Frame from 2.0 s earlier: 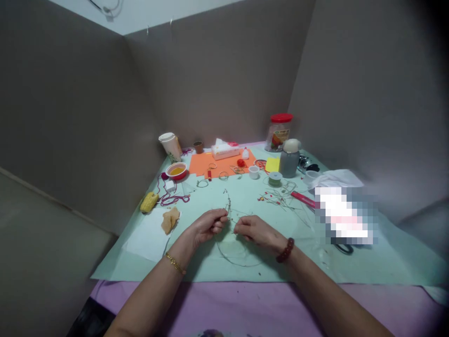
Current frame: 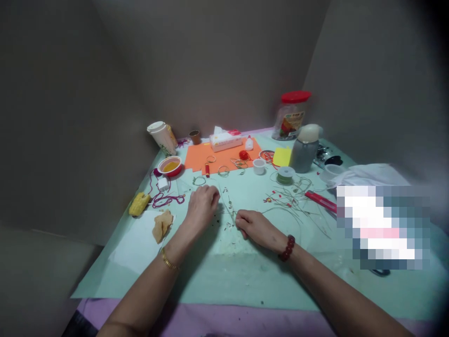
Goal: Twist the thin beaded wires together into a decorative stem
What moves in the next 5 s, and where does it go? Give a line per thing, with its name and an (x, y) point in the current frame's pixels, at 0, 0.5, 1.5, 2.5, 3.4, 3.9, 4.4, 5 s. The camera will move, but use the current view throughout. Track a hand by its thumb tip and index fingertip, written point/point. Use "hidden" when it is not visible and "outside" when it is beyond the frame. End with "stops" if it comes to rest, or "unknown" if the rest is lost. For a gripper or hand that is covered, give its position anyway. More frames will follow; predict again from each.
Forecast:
left hand: (217, 195)/(219, 194) (231, 217)/(228, 224) (233, 208)/(230, 216) (230, 207)/(228, 212) (227, 208)/(225, 212) (224, 206)/(223, 211) (227, 207)/(225, 212) (230, 213)/(229, 212)
right hand: (239, 222)/(242, 230) (239, 222)/(241, 229) (237, 219)/(238, 229) (228, 224)/(229, 228) (232, 219)/(232, 221) (232, 217)/(234, 218) (236, 208)/(235, 215) (231, 208)/(231, 214)

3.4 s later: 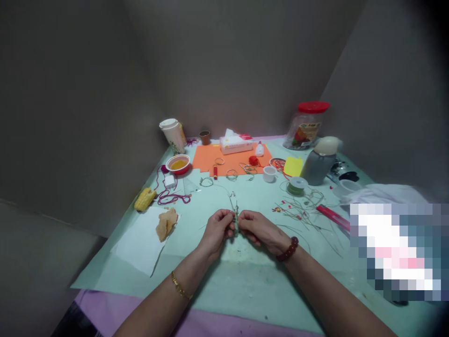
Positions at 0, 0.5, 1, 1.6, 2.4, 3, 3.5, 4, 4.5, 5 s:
left hand: (236, 213)/(233, 217) (234, 211)/(231, 216) (237, 212)/(233, 217) (238, 219)/(237, 217) (238, 214)/(233, 221) (226, 212)/(226, 217) (205, 199)/(204, 200) (237, 218)/(238, 221) (234, 215)/(235, 219) (231, 213)/(234, 217)
right hand: (239, 225)/(240, 228) (240, 223)/(241, 224) (246, 215)/(244, 222) (239, 214)/(239, 220) (233, 224)/(237, 222) (237, 227)/(239, 230) (240, 226)/(241, 232) (240, 224)/(243, 233) (242, 224)/(242, 232) (244, 224)/(240, 229)

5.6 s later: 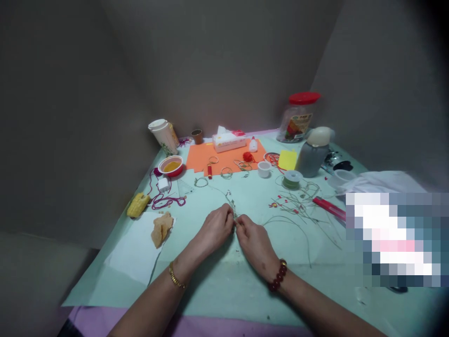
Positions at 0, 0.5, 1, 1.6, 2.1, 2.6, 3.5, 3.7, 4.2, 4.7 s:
left hand: (231, 215)/(233, 220) (232, 214)/(231, 219) (231, 216)/(232, 219) (229, 215)/(231, 221) (223, 226)/(233, 215) (236, 232)/(238, 236) (229, 236)/(228, 236) (233, 236)/(232, 243) (233, 230)/(232, 242) (232, 222)/(230, 234)
right hand: (240, 225)/(236, 229) (240, 225)/(236, 230) (240, 224)/(236, 229) (240, 225)/(234, 228) (237, 231)/(234, 231) (263, 216)/(258, 218) (262, 214)/(263, 220) (271, 216)/(274, 228) (275, 208)/(274, 215) (257, 234)/(263, 245)

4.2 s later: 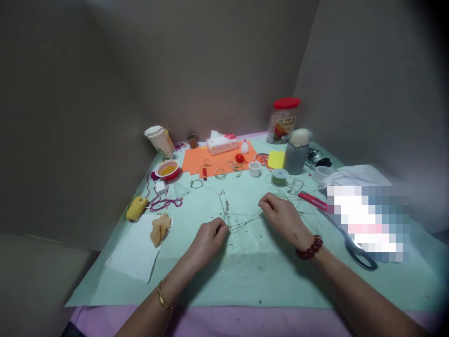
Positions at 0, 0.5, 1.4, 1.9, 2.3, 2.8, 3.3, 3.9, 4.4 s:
left hand: (226, 225)/(225, 236) (225, 217)/(224, 229) (235, 218)/(231, 229) (238, 217)/(236, 228) (231, 214)/(238, 230) (232, 225)/(238, 226) (237, 221)/(237, 219) (240, 222)/(236, 226) (230, 221)/(229, 222)
right hand: (263, 202)/(262, 209) (246, 226)/(252, 236) (234, 213)/(234, 216) (239, 205)/(240, 218) (233, 211)/(241, 217) (244, 212)/(245, 218) (240, 214)/(242, 215) (238, 214)/(240, 216) (236, 211)/(241, 216)

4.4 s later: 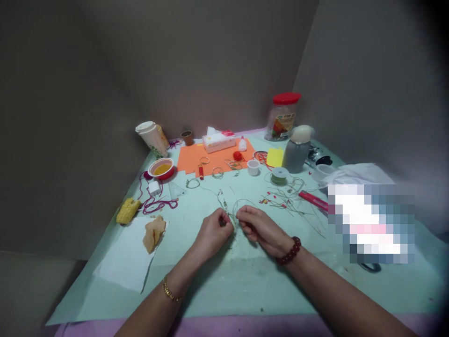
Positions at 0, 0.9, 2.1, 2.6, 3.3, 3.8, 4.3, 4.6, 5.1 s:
left hand: (229, 224)/(228, 225) (230, 219)/(234, 219) (233, 233)/(237, 238) (231, 237)/(233, 245) (233, 236)/(232, 243) (233, 236)/(233, 243) (234, 235)/(234, 242) (233, 235)/(236, 238) (233, 236)/(237, 237)
right hand: (236, 214)/(241, 219) (232, 219)/(237, 222) (236, 194)/(243, 197) (232, 173)/(232, 174) (256, 201)/(254, 202) (233, 211)/(233, 216) stops

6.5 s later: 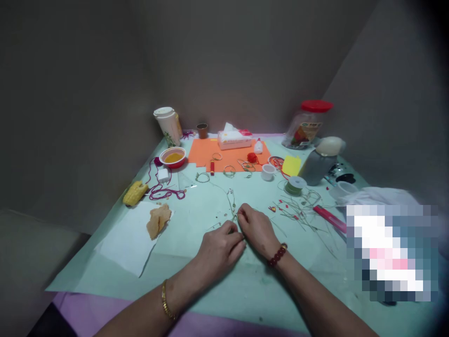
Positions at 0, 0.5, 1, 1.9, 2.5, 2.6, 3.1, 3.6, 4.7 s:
left hand: (243, 243)/(243, 245) (232, 224)/(234, 226) (232, 216)/(232, 221) (241, 212)/(235, 217) (239, 211)/(234, 216) stops
right hand: (242, 215)/(240, 219) (242, 215)/(240, 219) (249, 221)/(249, 227) (265, 215)/(261, 222) (243, 210)/(243, 216) (244, 209)/(242, 216) (253, 190)/(251, 194) (262, 174)/(259, 175) (230, 176)/(230, 179)

